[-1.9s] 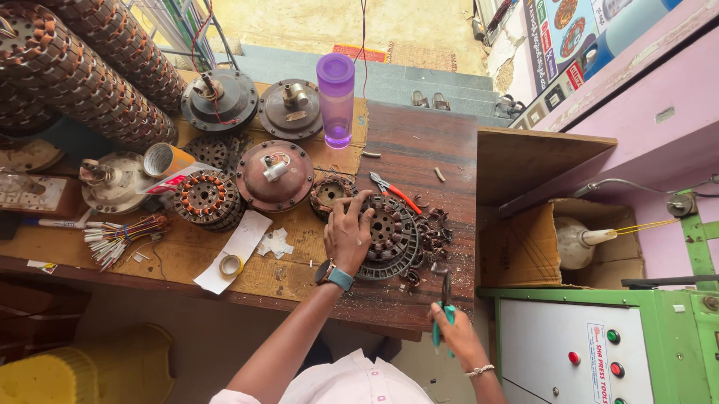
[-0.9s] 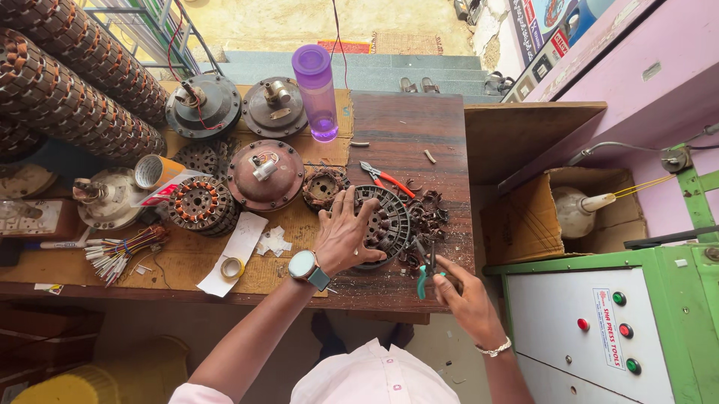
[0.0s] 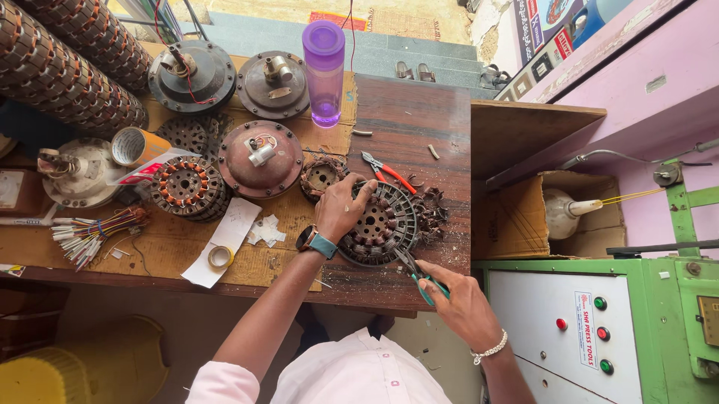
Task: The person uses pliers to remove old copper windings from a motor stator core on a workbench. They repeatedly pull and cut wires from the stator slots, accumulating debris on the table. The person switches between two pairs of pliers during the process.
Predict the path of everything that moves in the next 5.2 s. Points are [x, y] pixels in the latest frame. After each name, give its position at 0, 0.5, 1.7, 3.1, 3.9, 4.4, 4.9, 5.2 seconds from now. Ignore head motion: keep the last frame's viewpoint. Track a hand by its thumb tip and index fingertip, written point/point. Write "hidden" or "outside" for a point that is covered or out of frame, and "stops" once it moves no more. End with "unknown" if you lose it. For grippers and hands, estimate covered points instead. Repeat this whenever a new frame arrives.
teal-handled pliers: [418, 275] [394, 273] [404, 273] [431, 263] [412, 276] [406, 272] [400, 287] [402, 279]
left hand: [373, 182]/[363, 183] [387, 214]/[375, 176] [385, 207]/[370, 179] [365, 195]/[350, 178] [367, 195]/[353, 183] [375, 205]/[366, 185] stops
right hand: [420, 282]/[420, 262] [401, 278]/[407, 259] [394, 287]/[389, 269] [438, 267]/[439, 253] [413, 280]/[416, 263] [405, 277]/[415, 263] [406, 281]/[384, 287] [387, 289]/[385, 293]

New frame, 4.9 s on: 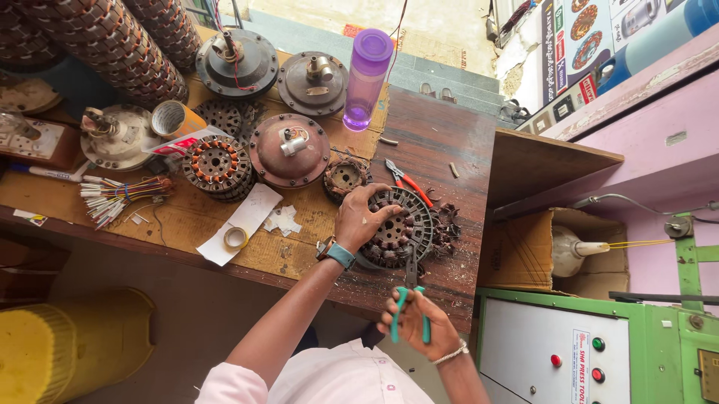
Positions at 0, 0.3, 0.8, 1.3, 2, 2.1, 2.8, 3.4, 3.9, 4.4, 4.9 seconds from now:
teal-handled pliers: [411, 294] [412, 287] [413, 288] [409, 279] [437, 283] [434, 271] [423, 291] [409, 285] [414, 292] [411, 279] [415, 283]
left hand: [399, 208]/[386, 189] [402, 207]/[386, 189] [394, 207]/[380, 191] [392, 207]/[378, 190] [386, 201]/[371, 188] [376, 197]/[365, 188] [397, 202]/[385, 186] [400, 208]/[391, 187] [402, 208]/[389, 187] [396, 204]/[381, 185] [397, 206]/[383, 186]
right hand: [419, 289]/[394, 292] [395, 295]/[392, 298] [410, 299]/[392, 280] [398, 280]/[401, 289] [429, 286]/[437, 296] [429, 273]/[438, 264] [423, 297]/[426, 274] [401, 291]/[421, 265] [419, 288]/[402, 301] [400, 289]/[402, 269] [404, 286]/[397, 291]

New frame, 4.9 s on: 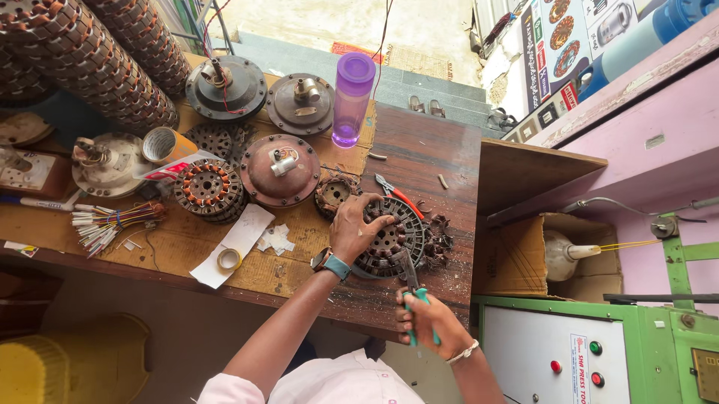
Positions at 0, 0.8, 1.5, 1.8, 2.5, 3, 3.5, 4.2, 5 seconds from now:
teal-handled pliers: [416, 294] [433, 281] [415, 289] [405, 291] [406, 290] [419, 300] [415, 291] [452, 283] [458, 308]
left hand: [393, 218]/[378, 200] [381, 211]/[369, 197] [389, 217]/[374, 202] [395, 223]/[381, 201] [390, 215]/[377, 197] [391, 217]/[382, 197] [394, 217]/[383, 199] [394, 219]/[382, 200] [395, 268]/[390, 263]
right hand: [406, 298]/[399, 303] [432, 282]/[441, 275] [413, 299]/[420, 279] [403, 307]/[405, 287] [397, 302]/[400, 300] [417, 295]/[388, 292] [409, 296]/[414, 283] [441, 278]/[448, 282] [465, 309]/[462, 307]

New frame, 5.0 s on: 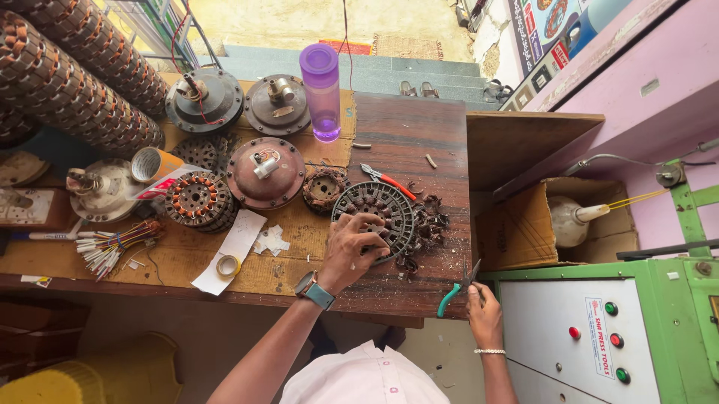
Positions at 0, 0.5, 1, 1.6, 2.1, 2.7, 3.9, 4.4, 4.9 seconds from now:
teal-handled pliers: [462, 287] [446, 288] [452, 291] [466, 298] [466, 298] [449, 284] stops
stator core with old cut windings: [367, 220] [385, 222] stops
left hand: [389, 253]/[384, 249] [381, 243]/[376, 246] [390, 201]/[391, 197] [385, 225]/[387, 220] [424, 251]/[438, 210] [426, 249]/[439, 246] [606, 403]/outside [615, 384]/[631, 389] [494, 303]/[495, 290]
right hand: [471, 288]/[469, 287] [450, 282]/[454, 275] [411, 264]/[411, 257] [405, 267]/[406, 264] [424, 265]/[438, 234] [444, 288]/[441, 282] [528, 299]/[523, 293] [552, 298]/[548, 292] [528, 313]/[526, 305]

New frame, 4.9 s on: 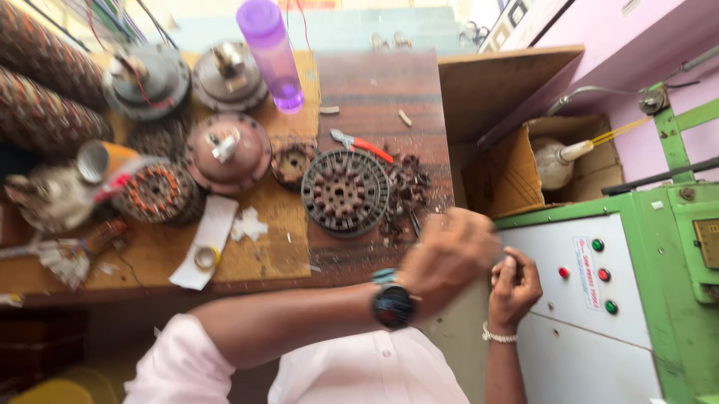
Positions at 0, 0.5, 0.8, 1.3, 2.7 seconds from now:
stator core with old cut windings: [339, 193] [339, 193] [320, 204] [308, 195] [282, 219]
left hand: [467, 255]/[467, 242] [355, 240]/[366, 168] [356, 233]/[367, 154] [358, 224]/[323, 157] [342, 248]/[321, 179]
right hand: [509, 257]/[506, 250] [480, 245]/[474, 239] [469, 247]/[463, 240] [475, 243]/[470, 237] [445, 240]/[440, 236]

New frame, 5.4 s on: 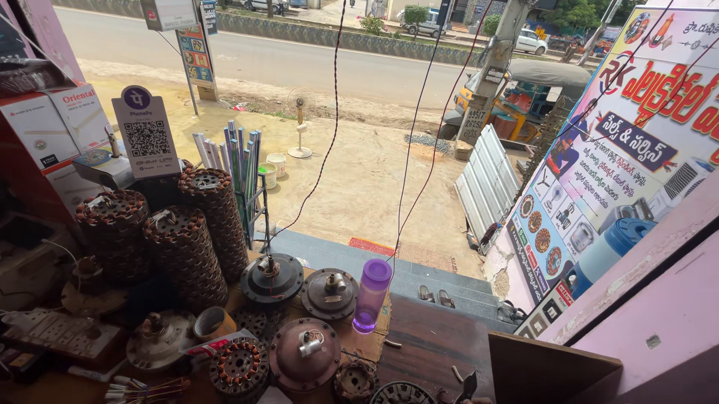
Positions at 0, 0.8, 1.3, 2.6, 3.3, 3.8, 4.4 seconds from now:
red-handled wire cutters: [466, 389] outside outside outside outside outside outside
stator core with old cut windings: [402, 400] [402, 400] [402, 400] [460, 400] outside outside [434, 394]
right hand: [481, 367]/[482, 365] outside outside outside outside outside outside

